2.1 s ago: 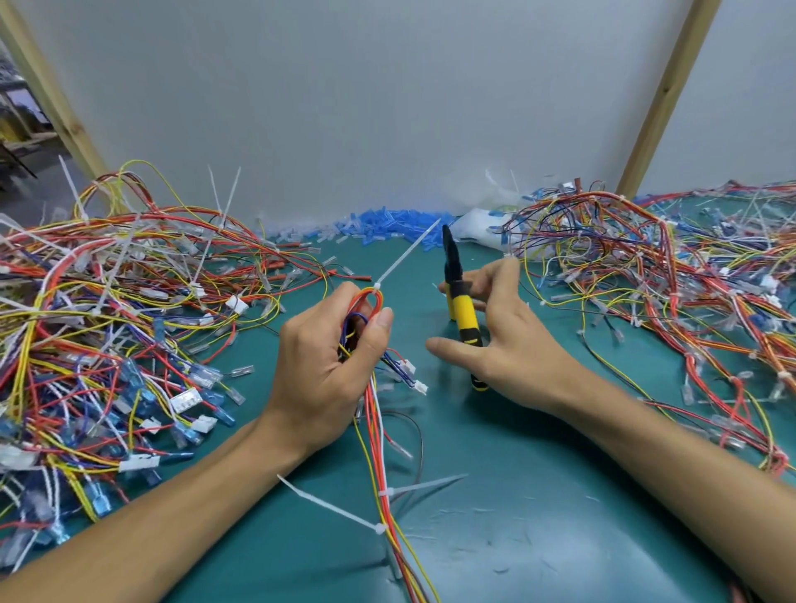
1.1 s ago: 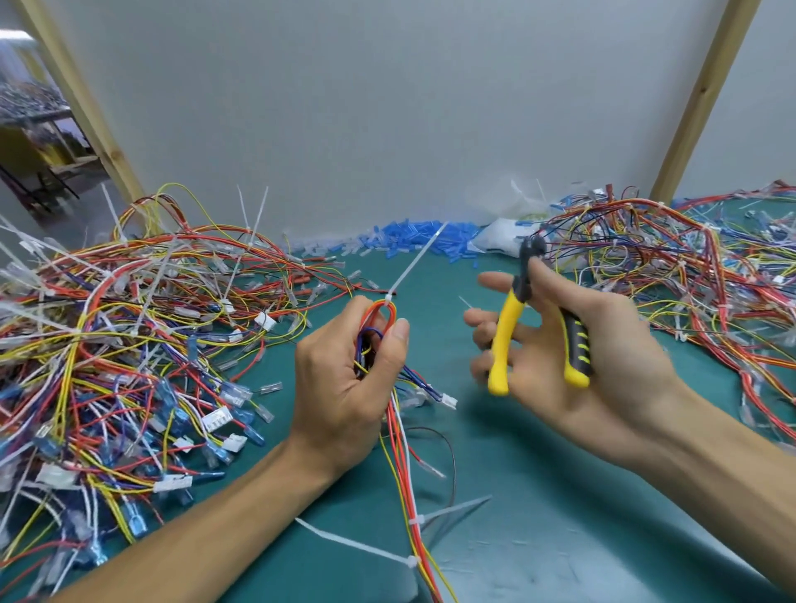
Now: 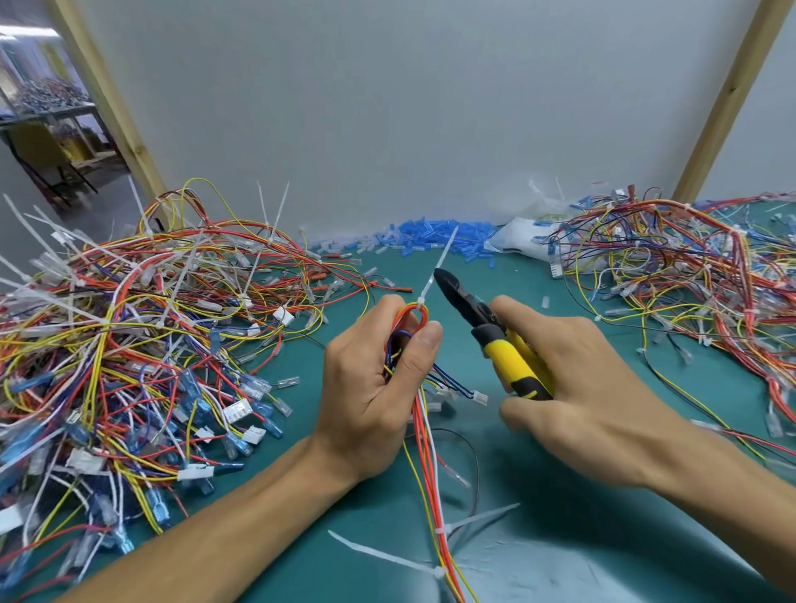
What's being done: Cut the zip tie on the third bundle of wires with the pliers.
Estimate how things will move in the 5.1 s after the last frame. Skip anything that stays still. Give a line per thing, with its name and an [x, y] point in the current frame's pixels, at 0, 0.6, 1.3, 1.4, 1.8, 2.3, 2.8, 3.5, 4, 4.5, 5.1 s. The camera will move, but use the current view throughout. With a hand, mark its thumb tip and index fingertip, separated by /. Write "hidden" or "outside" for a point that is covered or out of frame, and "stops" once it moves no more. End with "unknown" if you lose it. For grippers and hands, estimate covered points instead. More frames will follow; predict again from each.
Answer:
yellow and black cutting pliers: [494, 336] [500, 338] [510, 337] [510, 339] [512, 342] [510, 348] stops
left hand: [424, 315]/[405, 348] [415, 309]/[401, 340] [440, 334]/[430, 341] stops
right hand: [506, 404]/[511, 353] [525, 396]/[508, 363] [555, 393]/[488, 331] [553, 394]/[488, 335] [543, 376]/[558, 351] [528, 372]/[560, 360] [530, 372]/[558, 362] [552, 374]/[528, 347] [540, 373]/[551, 348] [546, 373]/[550, 344] [528, 368]/[550, 357]

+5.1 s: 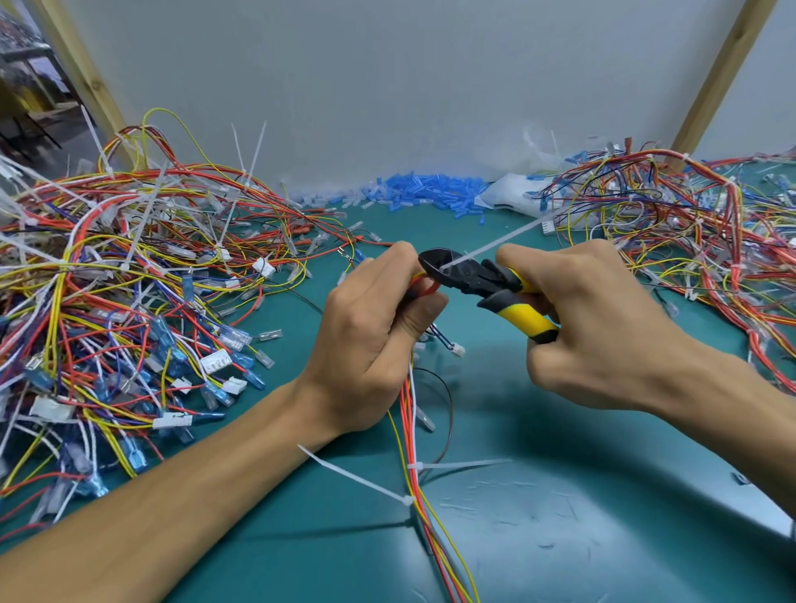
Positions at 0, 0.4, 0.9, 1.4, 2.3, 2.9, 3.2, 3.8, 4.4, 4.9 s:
yellow and black cutting pliers: [495, 293] [495, 285] [494, 290] [489, 303] [483, 301] [516, 251] [540, 252] [430, 356] [491, 280] [513, 270]
multicolored zip-tied wire bundle: [407, 392] [407, 389] [408, 391] [409, 395] [406, 392] [403, 380] [402, 374] [406, 381] [475, 307] [483, 326]
left hand: [430, 279]/[415, 293] [423, 274]/[404, 297] [431, 281]/[417, 286] [432, 280]/[431, 283] [425, 278]/[422, 289] [414, 265]/[391, 296] [414, 258]/[391, 293] [376, 228]/[389, 267] [382, 269]/[342, 198] [395, 250]/[386, 258]
right hand: [516, 317]/[540, 302] [524, 311]/[516, 294] [529, 334]/[532, 296] [531, 345]/[525, 326] [518, 333]/[514, 314] [530, 343]/[526, 304] [531, 316]/[517, 300] [419, 411]/[418, 396] [488, 316]/[473, 299] [496, 296]/[498, 264]

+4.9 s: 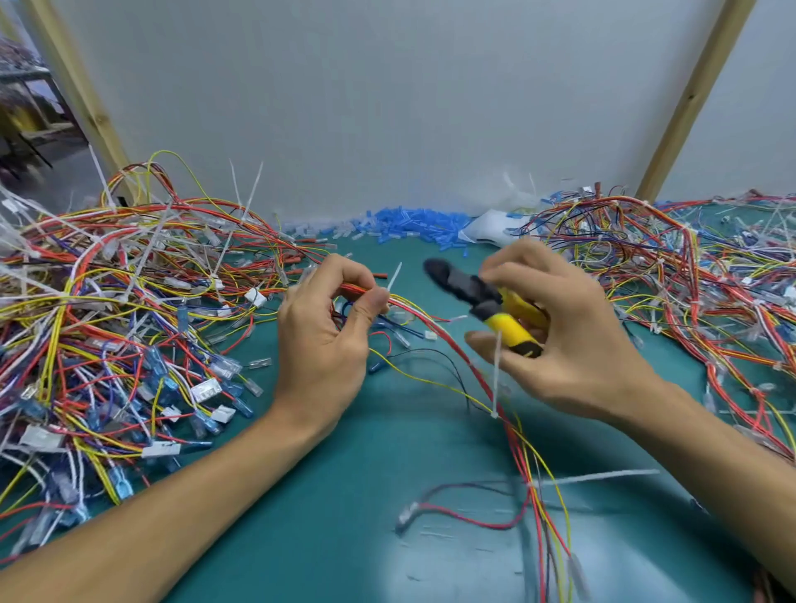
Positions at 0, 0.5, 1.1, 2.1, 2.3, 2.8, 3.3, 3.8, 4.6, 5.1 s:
yellow and black cutting pliers: [490, 307] [480, 327] [479, 331] [457, 333] [456, 326] [473, 318] [473, 328] [469, 335] [470, 341] [479, 323]
multicolored zip-tied wire bundle: [463, 358] [462, 367] [463, 373] [443, 390] [449, 380] [476, 369] [472, 376] [467, 378] [471, 386] [469, 378]
left hand: [382, 286]/[373, 293] [394, 295]/[390, 304] [404, 306]/[393, 302] [385, 313]/[368, 334] [382, 309]/[368, 334] [395, 296]/[394, 294] [391, 306]/[397, 310] [381, 305]/[388, 310] [384, 301]/[395, 303] [379, 295]/[387, 294]
right hand: [475, 330]/[476, 301] [465, 367]/[474, 343] [481, 376]/[468, 347] [473, 366]/[462, 342] [475, 370]/[455, 342] [481, 366]/[464, 340] [490, 365]/[466, 332] [491, 366]/[492, 346] [493, 367]/[493, 353] [503, 358]/[498, 319]

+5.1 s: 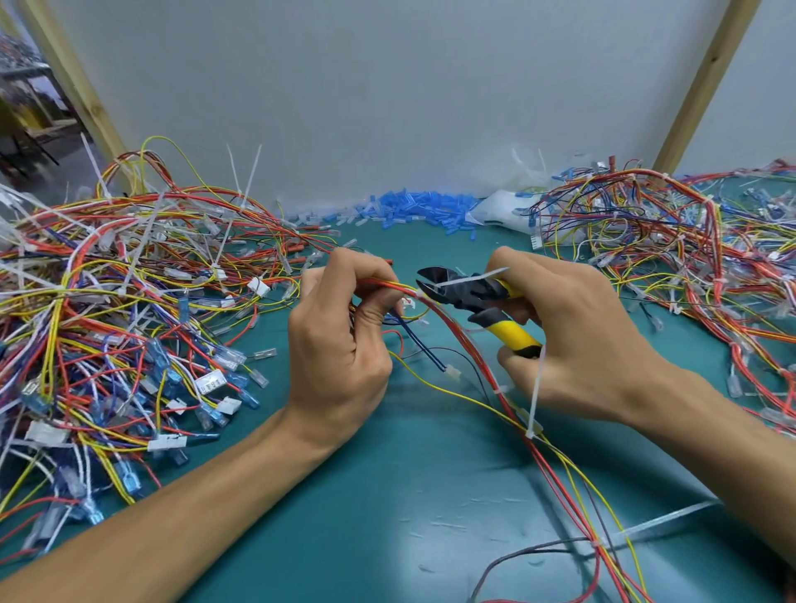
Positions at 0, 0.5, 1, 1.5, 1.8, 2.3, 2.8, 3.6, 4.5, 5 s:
yellow and black cutting pliers: [489, 307] [485, 324] [485, 319] [484, 326] [482, 316] [481, 327] [510, 280] [532, 270] [545, 261] [551, 254]
multicolored zip-tied wire bundle: [479, 364] [484, 372] [487, 376] [489, 379] [484, 375] [485, 380] [481, 366] [483, 325] [462, 348] [443, 371]
left hand: [383, 280]/[391, 279] [390, 288]/[399, 294] [391, 288]/[396, 292] [390, 291]/[399, 292] [388, 285]/[397, 286] [389, 287]/[401, 287] [389, 279]/[394, 281] [383, 276]/[380, 224] [468, 352]/[456, 329] [451, 362]/[451, 351]
right hand: [514, 342]/[509, 301] [516, 355]/[513, 332] [510, 351]/[499, 324] [517, 361]/[512, 337] [514, 348]/[495, 313] [522, 352]/[508, 327] [516, 330]/[532, 301] [491, 317]/[491, 303] [486, 314]/[511, 289] [481, 301]/[524, 279]

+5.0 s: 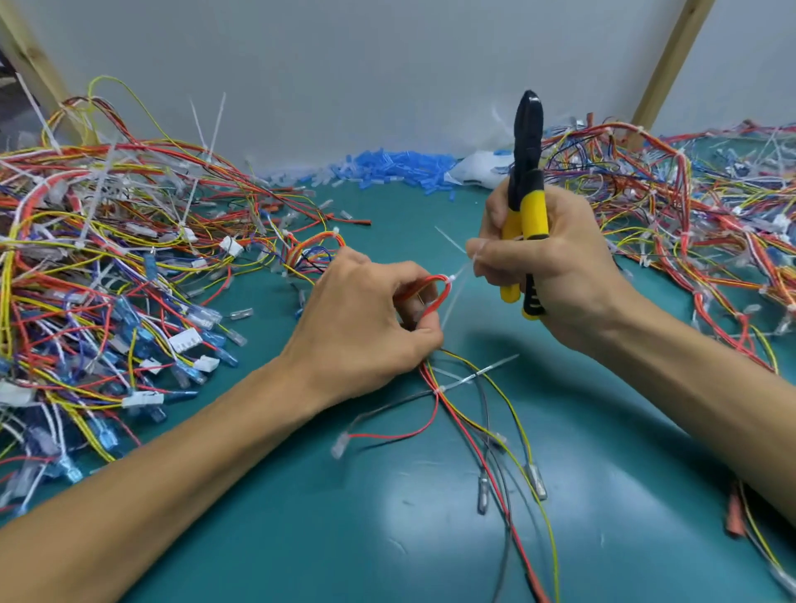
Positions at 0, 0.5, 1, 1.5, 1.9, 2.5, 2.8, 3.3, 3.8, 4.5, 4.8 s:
yellow and black cutting pliers: [529, 201] [514, 201] [508, 221] [493, 272] [492, 231] [467, 225] [448, 259] [501, 212] [466, 234] [447, 249] [453, 255]
multicolored zip-tied wire bundle: [423, 323] [411, 305] [390, 276] [391, 282] [397, 280] [404, 287] [416, 305] [378, 273] [377, 278] [384, 293] [380, 293]
left hand: [431, 314]/[431, 304] [424, 277]/[423, 275] [393, 244]/[393, 243] [400, 243]/[393, 240] [400, 244]/[394, 235] [415, 274]/[415, 258] [405, 292]/[422, 276] [381, 228]/[370, 246] [381, 230]/[369, 244] [381, 258]/[390, 243] [370, 268]/[394, 246]
right hand: [460, 252]/[502, 227] [473, 236]/[491, 224] [456, 231]/[471, 247] [476, 192]/[426, 291] [497, 187]/[454, 227] [481, 200]/[452, 203] [426, 284]/[439, 237] [496, 210]/[454, 222] [440, 269]/[442, 236] [424, 288]/[428, 237] [431, 290]/[438, 253]

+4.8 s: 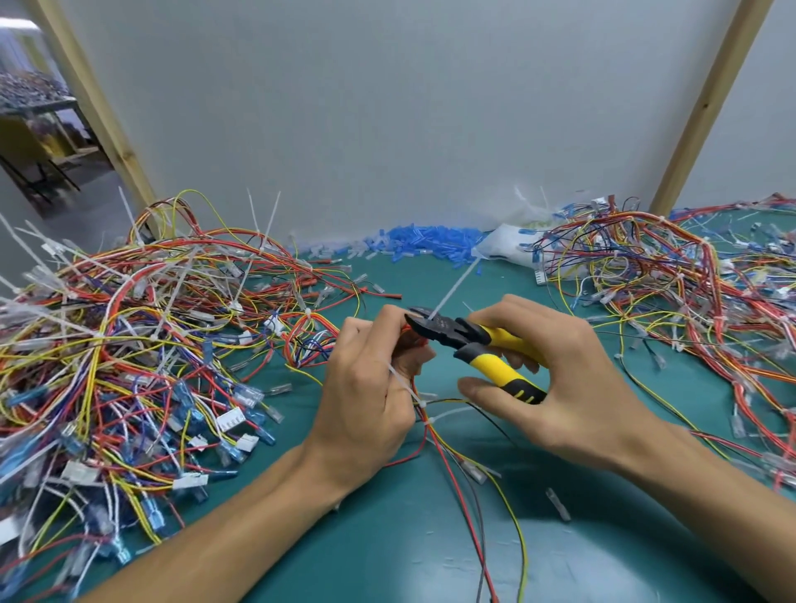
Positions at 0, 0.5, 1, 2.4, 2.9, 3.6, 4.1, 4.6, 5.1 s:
yellow and black cutting pliers: [481, 349] [475, 356] [474, 354] [480, 365] [472, 365] [475, 362] [477, 361] [474, 356] [480, 358]
multicolored zip-tied wire bundle: [412, 383] [414, 388] [411, 386] [417, 398] [412, 398] [410, 398] [421, 395] [420, 392] [420, 407]
left hand: [403, 355]/[426, 341] [406, 352]/[418, 347] [404, 347]/[423, 336] [404, 363]/[429, 336] [393, 368]/[430, 337] [405, 350]/[427, 343] [431, 346]/[435, 353] [430, 344]/[441, 339] [416, 358]/[434, 347]
right hand: [461, 381]/[467, 347] [466, 377]/[489, 379] [457, 384]/[467, 347] [472, 380]/[499, 386] [460, 386]/[481, 371] [457, 388]/[478, 368] [481, 393]/[494, 380] [479, 387]/[492, 365] [486, 392]/[468, 352]

